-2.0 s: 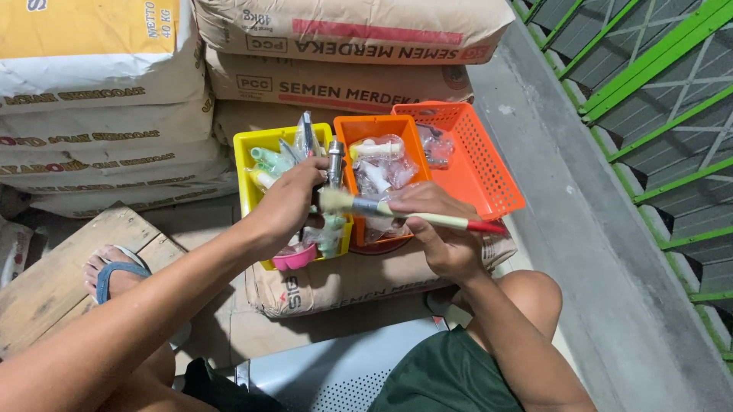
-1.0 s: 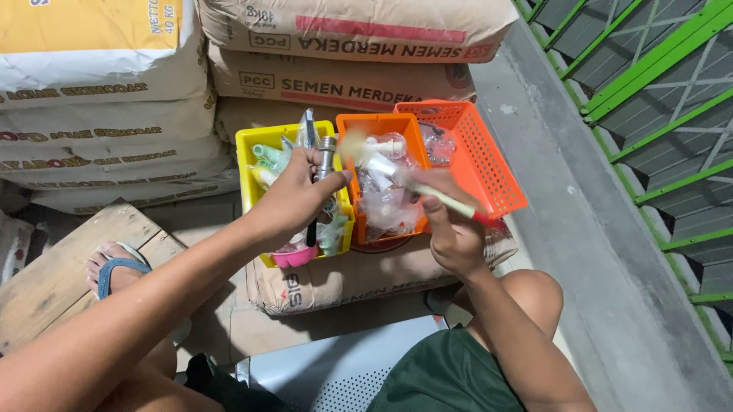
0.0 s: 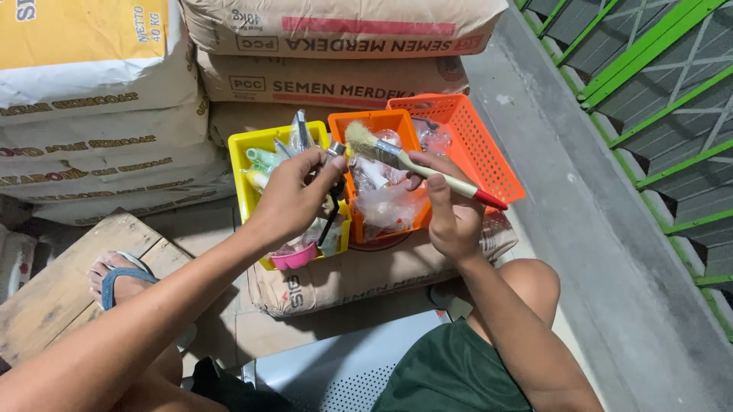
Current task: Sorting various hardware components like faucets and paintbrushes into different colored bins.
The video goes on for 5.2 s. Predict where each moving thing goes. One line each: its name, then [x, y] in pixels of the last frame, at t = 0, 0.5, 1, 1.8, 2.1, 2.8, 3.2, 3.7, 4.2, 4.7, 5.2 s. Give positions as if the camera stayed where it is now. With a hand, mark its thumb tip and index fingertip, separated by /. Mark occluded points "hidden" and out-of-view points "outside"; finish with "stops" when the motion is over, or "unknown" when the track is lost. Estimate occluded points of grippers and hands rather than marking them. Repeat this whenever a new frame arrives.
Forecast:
cream paintbrush with red tip: [421, 169] [408, 182] [414, 191] [418, 174] [408, 164] [402, 174] [406, 168] [412, 169] [424, 160] [430, 173] [437, 181]
metal faucet with black lever: [329, 174] [323, 183] [320, 172] [316, 164] [328, 166] [315, 150] [321, 155] [338, 179] [344, 171] [345, 177] [345, 179]
left hand: [332, 159]/[330, 178] [311, 141]/[334, 176] [313, 146]/[327, 170] [308, 157]/[320, 158] [326, 157]/[331, 154] [310, 141]/[313, 139] [318, 146]/[326, 150] [351, 183]/[340, 171] [344, 173]/[353, 166] [334, 161]/[354, 184] [334, 166]/[350, 186]
right hand: [435, 175]/[411, 156] [411, 185]/[391, 172] [428, 186]/[403, 180] [432, 177]/[412, 172] [418, 176]/[403, 161] [415, 192]/[401, 172] [423, 188]/[408, 166] [428, 177]/[412, 157] [438, 172]/[419, 155] [438, 180]/[415, 170] [452, 172]/[425, 174]

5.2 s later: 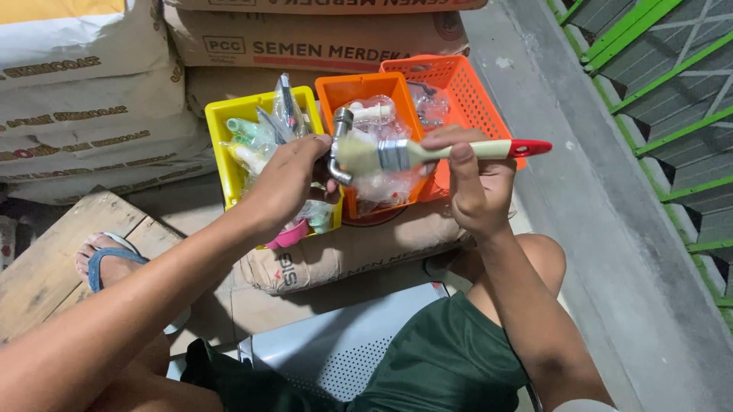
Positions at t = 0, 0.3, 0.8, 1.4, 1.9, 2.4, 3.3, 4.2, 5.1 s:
cream paintbrush with red tip: [438, 152] [438, 149] [434, 156] [431, 154] [417, 171] [428, 142] [425, 140] [432, 141] [420, 164]
metal faucet with black lever: [337, 151] [337, 156] [338, 158] [336, 159] [332, 155] [333, 155] [327, 167] [334, 167] [312, 141]
left hand: [323, 137]/[342, 159] [325, 144]/[342, 165] [324, 148]/[337, 172] [326, 146]/[336, 167] [316, 152]/[328, 170] [328, 146]/[336, 159] [335, 163]/[348, 148] [347, 174]/[334, 173] [290, 116]/[315, 155]
right hand: [454, 143]/[424, 146] [456, 139]/[423, 142] [443, 146]/[416, 144] [440, 150]/[416, 148] [423, 163]/[399, 160] [441, 144]/[417, 139] [437, 146]/[413, 138] [452, 139]/[424, 130] [431, 166]/[406, 149]

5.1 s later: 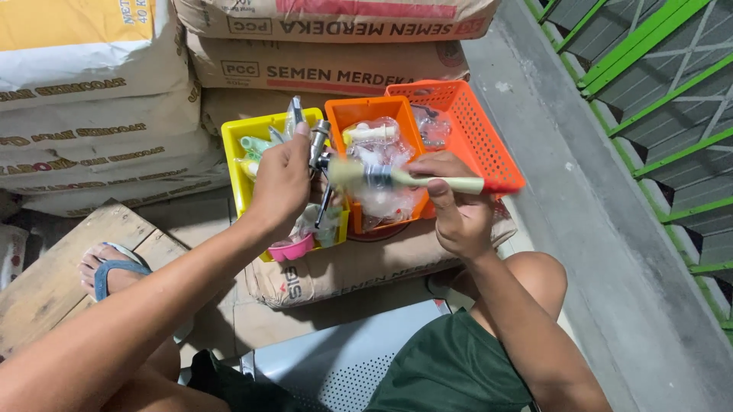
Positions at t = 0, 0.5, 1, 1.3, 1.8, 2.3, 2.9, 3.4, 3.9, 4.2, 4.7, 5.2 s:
cream paintbrush with red tip: [421, 180] [428, 187] [424, 201] [422, 186] [420, 156] [446, 142] [381, 190] [360, 173] [333, 145] [328, 124] [338, 146] [351, 186]
metal faucet with black lever: [320, 158] [327, 166] [319, 160] [326, 163] [342, 179] [350, 147] [393, 176] [373, 150] [386, 147] [371, 150] [376, 177] [369, 171]
left hand: [300, 134]/[322, 171] [310, 137]/[338, 177] [299, 133]/[328, 165] [310, 139]/[334, 171] [330, 155]/[348, 183] [355, 155]/[355, 151] [392, 185]/[398, 168] [379, 162]/[380, 148] [338, 130]/[346, 98] [326, 114]/[296, 33] [329, 138]/[326, 114] [357, 193]/[361, 176]
right hand: [432, 181]/[409, 166] [445, 182]/[416, 179] [436, 196]/[408, 193] [433, 184]/[411, 181] [429, 164]/[414, 154] [439, 141]/[432, 135] [384, 193]/[389, 205] [377, 191]/[371, 179] [386, 165]/[382, 166] [389, 165]/[383, 157] [391, 193]/[380, 181] [393, 204]/[373, 193]

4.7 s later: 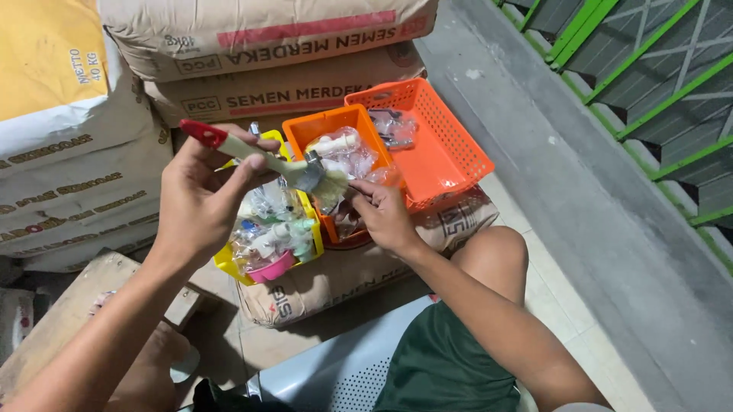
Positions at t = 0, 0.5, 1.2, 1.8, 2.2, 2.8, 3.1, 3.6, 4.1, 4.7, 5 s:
cream paintbrush with red tip: [273, 164] [293, 199] [256, 169] [285, 197] [248, 170] [274, 183] [249, 165] [265, 179] [268, 177] [222, 149] [238, 157]
metal faucet with black lever: [334, 185] [324, 181] [338, 197] [333, 189] [346, 192] [340, 185] [344, 196] [342, 195] [352, 201] [330, 200] [339, 187]
left hand: [261, 158]/[255, 137] [300, 205]/[302, 188] [276, 178]/[280, 164] [291, 204]/[300, 192] [262, 184]/[270, 169] [281, 192]/[292, 179] [266, 173]/[270, 160] [273, 189]/[283, 174] [277, 181]/[286, 173] [248, 159]/[249, 147] [252, 163]/[254, 155]
right hand: [352, 198]/[340, 188] [353, 208]/[331, 201] [353, 199]/[347, 211] [360, 204]/[355, 187] [364, 197]/[359, 215] [363, 205]/[345, 202] [359, 203]/[355, 220] [359, 201]/[345, 206] [356, 204]/[352, 184] [349, 212]/[343, 191] [358, 200]/[353, 183]

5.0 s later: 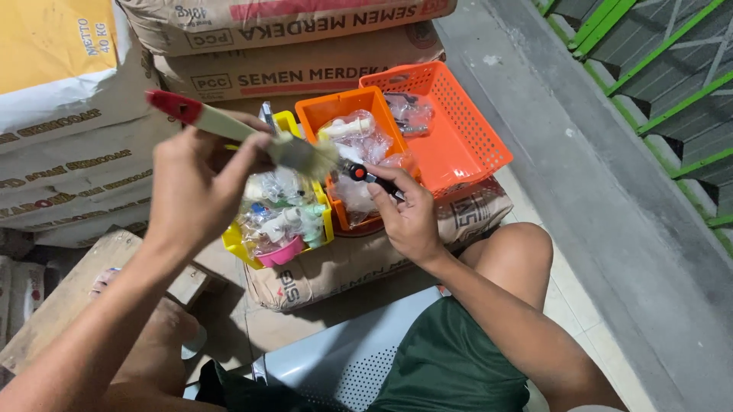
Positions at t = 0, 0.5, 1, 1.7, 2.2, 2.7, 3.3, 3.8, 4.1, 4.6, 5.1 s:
cream paintbrush with red tip: [250, 136] [267, 149] [277, 158] [282, 153] [255, 143] [249, 140] [264, 147] [298, 179] [282, 165] [289, 166] [275, 158]
metal faucet with black lever: [353, 172] [362, 182] [365, 174] [362, 185] [352, 177] [348, 175] [346, 172] [348, 175] [345, 173] [351, 162] [347, 170]
left hand: [265, 143]/[267, 134] [270, 139]/[283, 142] [280, 151]/[284, 150] [294, 162]/[299, 153] [276, 147]/[278, 141] [262, 141]/[268, 135] [277, 157]/[283, 145] [296, 183]/[311, 175] [289, 169]/[300, 159] [299, 174]/[306, 162] [287, 160]/[293, 144]
right hand: [372, 186]/[367, 168] [385, 188]/[366, 170] [385, 165]/[367, 169] [369, 191]/[363, 178] [367, 194]/[369, 182] [369, 191]/[368, 178] [366, 191]/[364, 178] [371, 184]/[369, 171] [372, 185]/[370, 170] [379, 180]/[378, 168] [369, 184]/[368, 172]

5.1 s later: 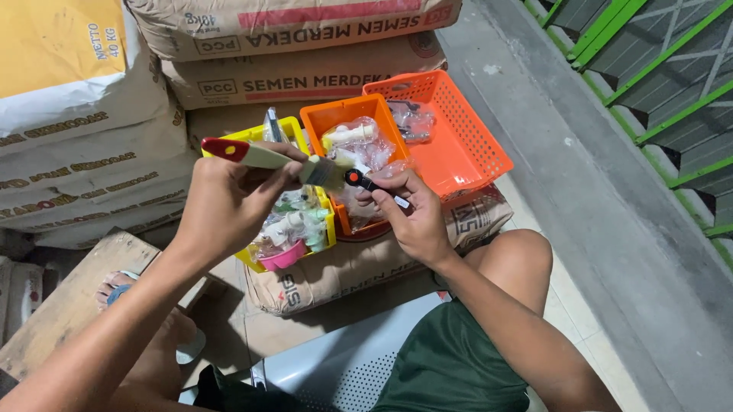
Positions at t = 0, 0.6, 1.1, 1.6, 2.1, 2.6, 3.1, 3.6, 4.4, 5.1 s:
cream paintbrush with red tip: [284, 164] [277, 150] [289, 161] [282, 157] [284, 164] [329, 197] [323, 188] [310, 174] [301, 179] [273, 150]
metal faucet with black lever: [353, 176] [353, 184] [356, 181] [355, 183] [364, 181] [375, 190] [366, 200] [361, 184] [375, 175] [379, 195]
left hand: [296, 166]/[302, 150] [285, 158]/[293, 140] [299, 166]/[308, 148] [292, 165]/[300, 150] [296, 171]/[307, 157] [338, 205]/[347, 191] [331, 197]/[340, 183] [311, 182]/[323, 169] [303, 185]/[316, 172] [289, 152]/[299, 142]
right hand: [374, 191]/[373, 178] [362, 208]/[361, 201] [372, 201]/[371, 195] [375, 204]/[375, 196] [398, 180]/[393, 179] [402, 171]/[384, 176] [389, 189]/[381, 171] [362, 185]/[363, 170] [377, 179]/[375, 169] [386, 172]/[367, 179]

